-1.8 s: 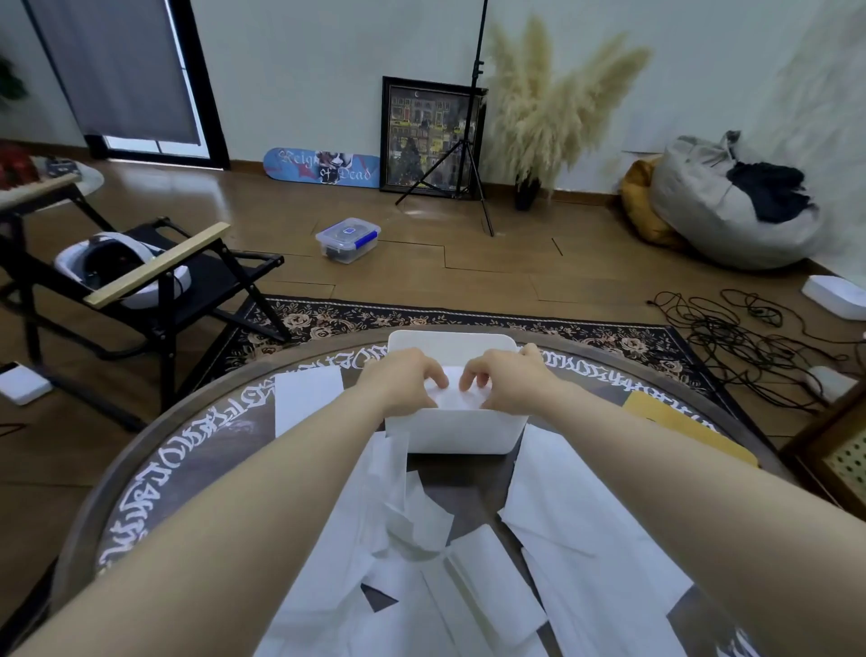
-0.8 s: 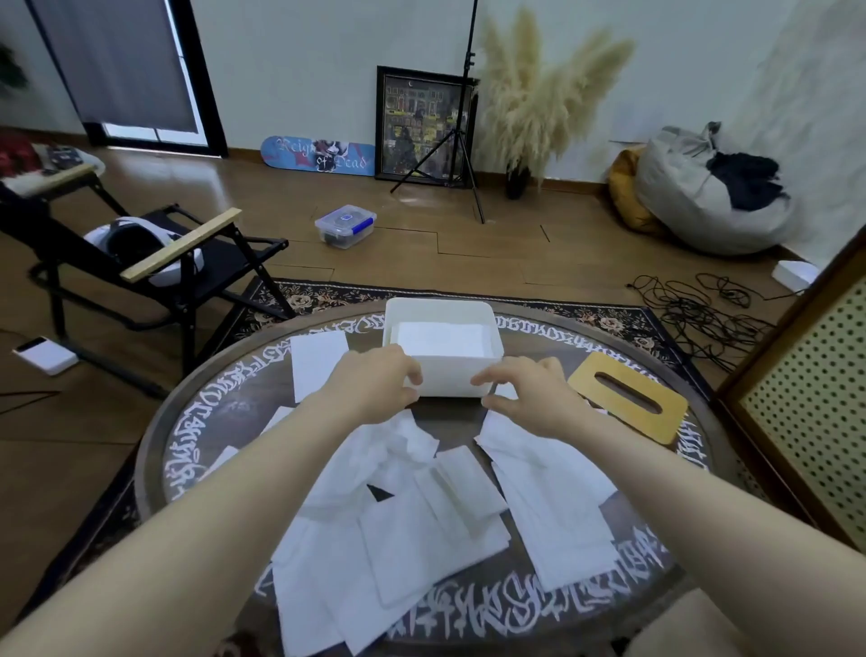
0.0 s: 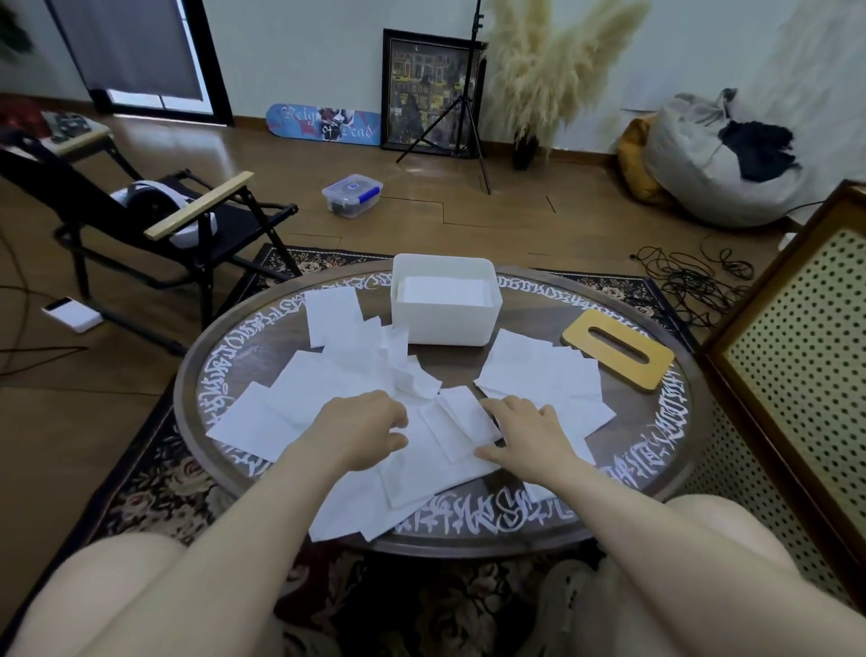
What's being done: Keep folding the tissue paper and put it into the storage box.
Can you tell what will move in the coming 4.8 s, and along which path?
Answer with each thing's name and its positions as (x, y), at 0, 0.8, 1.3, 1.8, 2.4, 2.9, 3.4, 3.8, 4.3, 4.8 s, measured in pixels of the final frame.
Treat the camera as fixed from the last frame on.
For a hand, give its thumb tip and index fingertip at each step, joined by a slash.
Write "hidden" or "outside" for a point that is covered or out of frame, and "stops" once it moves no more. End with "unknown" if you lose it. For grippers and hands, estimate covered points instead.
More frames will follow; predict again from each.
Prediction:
white tissue sheet: (463, 419) (466, 424) (453, 440) (440, 417) (425, 409) (421, 412) (417, 413) (419, 414) (418, 411) (406, 411)
white tissue sheet: hidden hidden hidden hidden hidden hidden hidden hidden (504, 406) (499, 436)
left hand: (407, 429)/(407, 415) (456, 405)/(435, 375) (452, 418)/(448, 415) (427, 397)/(430, 392) (414, 391)/(418, 384) (408, 391)/(412, 384) (402, 394)/(409, 387) (404, 391)/(410, 387) (404, 391)/(411, 387) (393, 394)/(399, 387)
right hand: (475, 440)/(481, 395) (491, 385)/(482, 391) (481, 396)/(476, 401) (522, 409)/(522, 398) (525, 451)/(530, 424) (506, 422)/(519, 387) (511, 398)/(519, 391) (521, 403)/(518, 396) (514, 418)/(528, 424) (524, 438)/(517, 413)

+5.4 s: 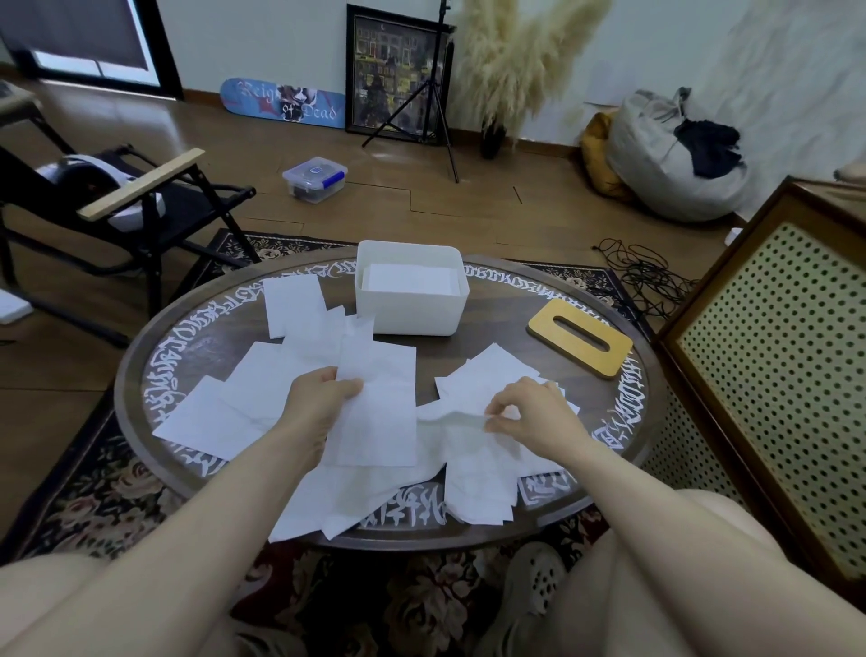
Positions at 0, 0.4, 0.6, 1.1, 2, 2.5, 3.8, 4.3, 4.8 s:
white tissue sheet: (463, 423) (477, 377) (456, 374) (435, 389) (421, 389) (409, 393) (386, 393) stops
white tissue sheet: hidden hidden hidden hidden hidden (490, 366) (482, 373) (458, 380) (436, 391)
left hand: (358, 385)/(366, 378) (359, 381)/(371, 380) (369, 378)/(381, 383) (385, 365)/(400, 369) (380, 345)/(407, 356) (390, 373)/(398, 366) (369, 377)/(372, 367) (374, 362)/(387, 365) (385, 362)/(401, 362)
right hand: (483, 416)/(485, 414) (495, 366)/(495, 372) (477, 362)/(477, 362) (460, 380)/(468, 386) (452, 378)/(453, 386) (459, 377)/(459, 380) (504, 361)/(501, 371) (484, 357)/(482, 360) (464, 364)/(467, 373)

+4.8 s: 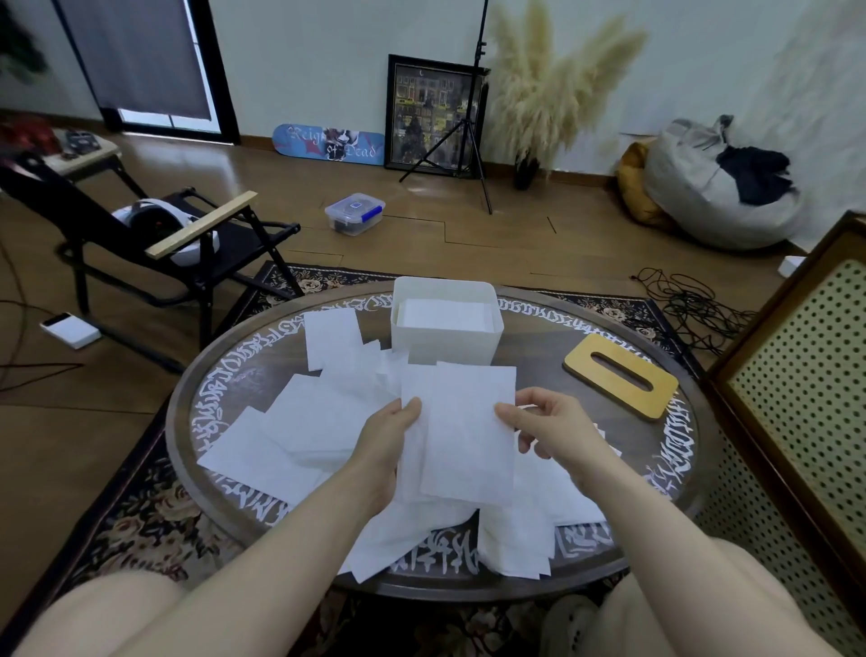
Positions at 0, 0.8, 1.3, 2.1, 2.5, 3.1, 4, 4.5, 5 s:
white tissue sheet: (470, 433) (452, 432) (447, 464) (443, 424) (427, 439) (418, 460) (421, 407) (449, 335) (451, 295)
left hand: (418, 400)/(434, 401) (408, 384)/(441, 399) (442, 442)/(452, 425) (400, 415)/(395, 422) (389, 438)/(387, 439) (374, 470)/(375, 464) (371, 409)/(368, 393) (395, 337)/(404, 321) (399, 293)/(404, 281)
right hand: (498, 405)/(502, 415) (487, 413)/(489, 421) (490, 405)/(492, 406) (485, 421)/(497, 427) (472, 447)/(478, 445) (457, 464)/(460, 457) (472, 422)/(467, 407) (498, 357)/(492, 336) (497, 307)/(491, 292)

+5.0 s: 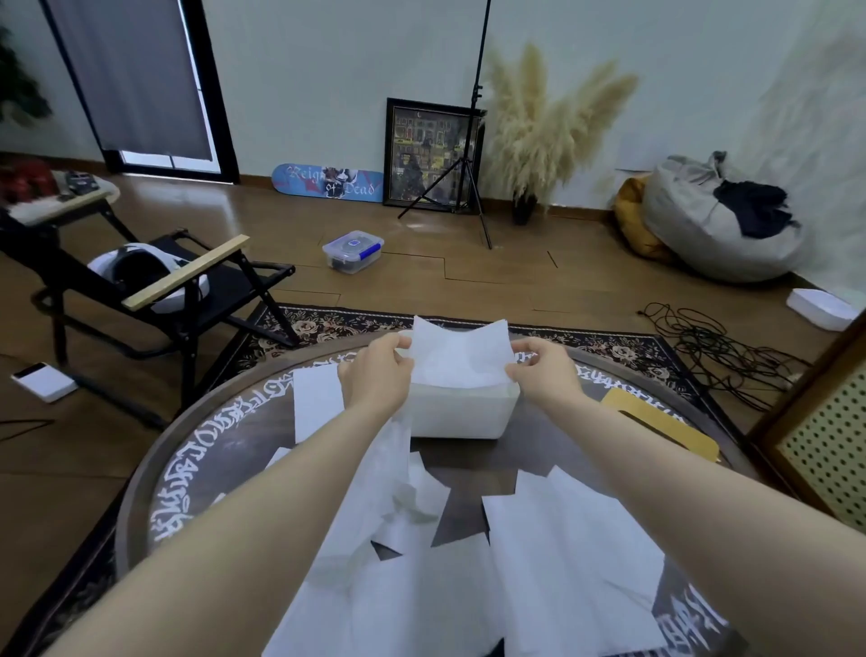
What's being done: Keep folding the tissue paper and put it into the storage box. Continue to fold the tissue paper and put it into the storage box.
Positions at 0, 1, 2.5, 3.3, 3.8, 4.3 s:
white tissue sheet: (460, 356) (453, 382) stops
left hand: (401, 353)/(406, 338) (433, 389)/(444, 370) (439, 580)/(442, 555) (430, 595)/(428, 567) stops
right hand: (512, 367)/(504, 348) (465, 388)/(454, 371) (559, 586)/(546, 566) (560, 584)/(583, 533) (566, 553)/(566, 511) (565, 554)/(559, 502)

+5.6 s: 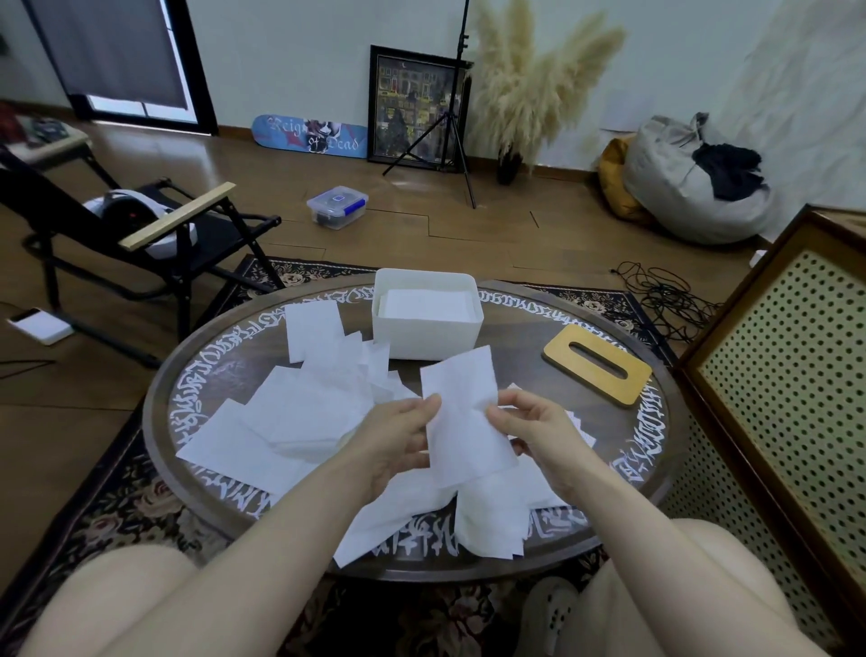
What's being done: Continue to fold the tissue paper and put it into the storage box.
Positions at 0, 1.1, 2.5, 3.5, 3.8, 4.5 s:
white tissue sheet: (467, 417) (419, 414) (417, 415) (418, 415) (427, 420) (399, 414)
white tissue sheet: hidden (526, 449) (511, 443) (519, 447) (534, 419) (448, 397)
left hand: (439, 398)/(444, 411) (395, 404)/(401, 394) (394, 407)/(402, 394) (392, 403)/(399, 393) (402, 406)/(411, 397) (399, 397)/(421, 391)
right hand: (484, 408)/(479, 408) (544, 430)/(554, 405) (527, 431)/(527, 431) (545, 434)/(542, 429) (558, 415)/(553, 417) (478, 393)/(471, 390)

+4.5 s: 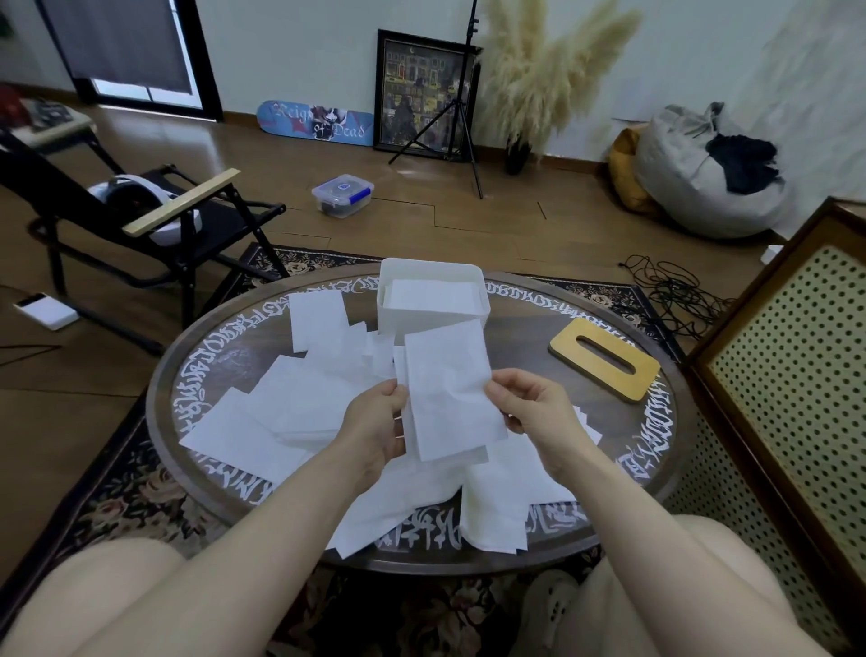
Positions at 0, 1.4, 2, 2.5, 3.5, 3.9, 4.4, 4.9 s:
white tissue sheet: (453, 390) (427, 393) (414, 399) (409, 398) (430, 404) (419, 413) hidden hidden
white tissue sheet: hidden (499, 456) (498, 453) (498, 453) (512, 403) (468, 410) (453, 412) (435, 397)
left hand: (403, 389)/(426, 383) (408, 394)/(410, 378) (394, 397)/(399, 382) (390, 398)/(394, 382) (404, 396)/(419, 392) (419, 394)/(437, 393) (422, 379)/(440, 388) (415, 398)/(422, 380)
right hand: (484, 386)/(477, 384) (521, 410)/(519, 406) (527, 457)/(536, 440) (523, 443)/(536, 423) (540, 390)/(533, 390) (499, 389)/(491, 394) (487, 392)/(480, 397) (460, 388)/(460, 402)

